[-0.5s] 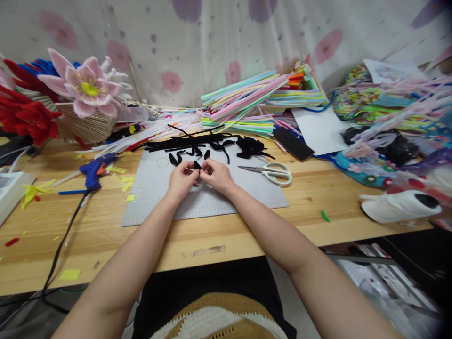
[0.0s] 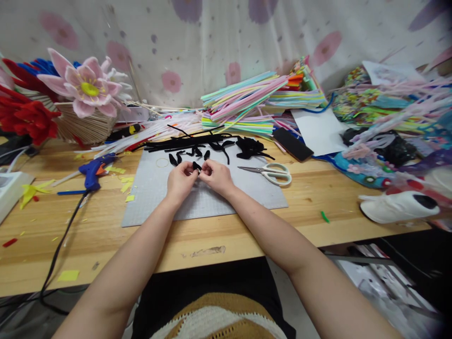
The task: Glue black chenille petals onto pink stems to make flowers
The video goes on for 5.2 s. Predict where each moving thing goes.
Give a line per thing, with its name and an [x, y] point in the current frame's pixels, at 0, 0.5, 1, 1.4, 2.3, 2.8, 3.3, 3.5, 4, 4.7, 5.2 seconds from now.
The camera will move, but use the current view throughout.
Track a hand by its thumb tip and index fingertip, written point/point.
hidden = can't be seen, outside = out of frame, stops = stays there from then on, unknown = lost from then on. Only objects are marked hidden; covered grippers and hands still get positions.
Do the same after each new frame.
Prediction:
left hand: [197, 171]/[197, 170] [199, 172]/[197, 172] [197, 172]/[196, 171] [196, 163]/[189, 165] [197, 166]/[191, 168] [197, 164]/[188, 171] [199, 167]/[190, 174] [196, 164]/[187, 172] [199, 166]/[190, 171] [203, 167]/[198, 172] [190, 159]/[189, 166]
right hand: [201, 173]/[203, 173] [201, 175]/[202, 175] [200, 174]/[202, 174] [195, 174]/[196, 173] [194, 172]/[200, 181] [196, 175]/[198, 177] [195, 179]/[199, 181] [195, 179]/[200, 180] stops

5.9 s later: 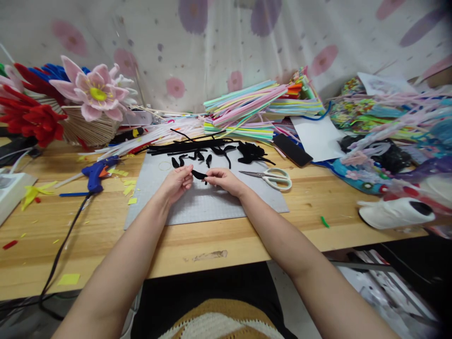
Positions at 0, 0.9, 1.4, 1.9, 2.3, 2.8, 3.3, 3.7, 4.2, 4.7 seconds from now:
black chenille petal: [199, 175] [201, 165] [196, 161] [175, 165] stops
bunch of thin pale pink stems: hidden hidden hidden hidden hidden hidden [174, 127] [192, 166] [200, 175] [153, 158]
left hand: [195, 164]/[189, 175] [209, 173]/[210, 179] [198, 168]/[200, 170] [164, 160]/[163, 164] [159, 163]/[159, 162] [146, 161]/[150, 155] [152, 154]/[151, 149] [171, 154]/[179, 157] [192, 172]/[197, 176] [154, 160]/[159, 157]
right hand: [205, 179]/[204, 182] [205, 172]/[207, 175] [195, 173]/[194, 175] [203, 140]/[202, 140] [201, 129]/[200, 132] [197, 127]/[197, 129] [171, 107]/[176, 107] [199, 138]/[205, 136] [206, 150]/[209, 149] [202, 134]/[200, 136]

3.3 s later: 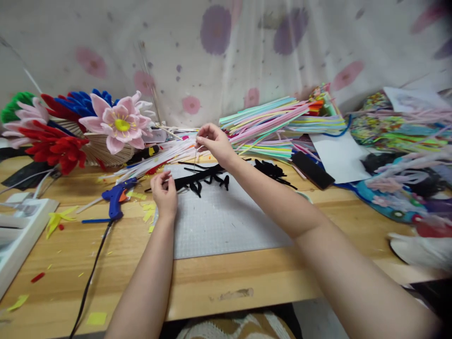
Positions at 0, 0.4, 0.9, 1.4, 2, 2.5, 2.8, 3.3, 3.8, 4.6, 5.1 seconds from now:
bunch of thin pale pink stems: [196, 153] [212, 192] [220, 199] [172, 183] [172, 191] [165, 189] [184, 187] [159, 173] [163, 175] [164, 176] [165, 178]
left hand: [171, 178]/[170, 172] [193, 181]/[199, 182] [212, 196]/[216, 199] [174, 184]/[178, 181] [172, 175]/[173, 176] [166, 177]/[168, 176] [184, 183]/[187, 182] [164, 176]/[165, 174] [167, 176]/[168, 174] stops
right hand: [194, 135]/[198, 134] [221, 164]/[226, 161] [225, 174]/[228, 172] [217, 151]/[215, 152] [182, 141]/[183, 138] [196, 131]/[199, 129] [182, 158]/[187, 156] [202, 144]/[199, 145] [206, 138]/[204, 139] [215, 149]/[215, 147] [214, 149]/[214, 150]

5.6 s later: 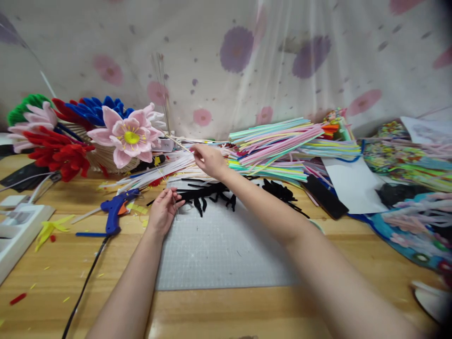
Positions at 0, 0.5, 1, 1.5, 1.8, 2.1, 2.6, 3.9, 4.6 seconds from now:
bunch of thin pale pink stems: [169, 193] [182, 193] [169, 191] [168, 190] [170, 190] [179, 200] [185, 203] [177, 191] [205, 193]
left hand: [174, 190]/[175, 189] [183, 193]/[185, 191] [171, 189]/[172, 189] [172, 190]/[172, 190] [174, 189]/[176, 187] [180, 191]/[181, 190] [185, 195]/[187, 192] [180, 193]/[181, 190] [210, 203]/[210, 198]
right hand: [197, 157]/[191, 151] [178, 170]/[181, 166] [223, 156]/[222, 157] [210, 138]/[208, 139] [202, 165]/[199, 167] [192, 180]/[191, 178] [176, 184]/[183, 183] [206, 137]/[204, 132] [207, 172]/[211, 167]

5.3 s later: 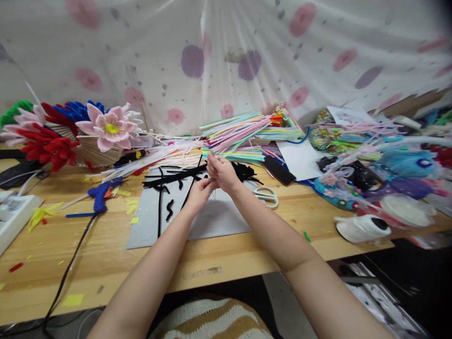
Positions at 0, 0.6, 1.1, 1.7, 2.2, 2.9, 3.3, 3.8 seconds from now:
bunch of thin pale pink stems: [213, 176] [220, 185] [213, 186] [210, 191] [207, 191] [185, 188] [183, 180] [171, 173]
long black pipe cleaner: [192, 185] [192, 185] [192, 185] [192, 185] [192, 185] [192, 185] [176, 189] [184, 186]
bundle of black pipe cleaners: [182, 175] [182, 175] [182, 175] [182, 175] [182, 175] [182, 175] [195, 171] [186, 167]
left hand: [220, 184]/[220, 184] [221, 197]/[223, 195] [217, 193]/[221, 193] [212, 205]/[209, 205] [207, 207]/[205, 207] [192, 194]/[192, 194] [191, 178]/[188, 178] [179, 174]/[175, 172]
right hand: [208, 153]/[214, 168] [214, 169]/[216, 182] [205, 174]/[212, 184] [204, 176]/[207, 175] [219, 167]/[220, 166] [238, 155]/[240, 158] [210, 174]/[205, 174] [199, 174]/[193, 172]

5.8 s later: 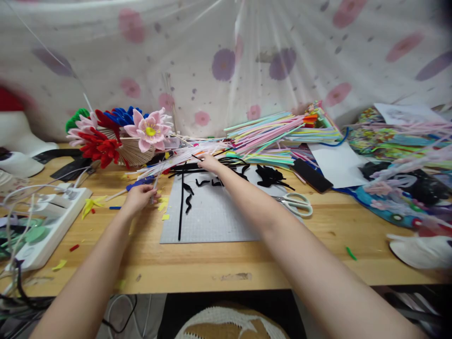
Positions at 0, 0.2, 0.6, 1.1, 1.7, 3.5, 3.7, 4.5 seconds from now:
bunch of thin pale pink stems: [156, 183] [158, 181] [146, 179] [133, 176] [148, 183] hidden hidden hidden
long black pipe cleaner: [182, 202] [181, 206] [169, 209] [153, 178] [201, 161] [203, 161] [204, 160] [221, 154]
left hand: [160, 191]/[157, 191] [162, 191]/[159, 190] [150, 191]/[149, 190] [141, 189]/[139, 188] [148, 199]/[147, 199] unknown

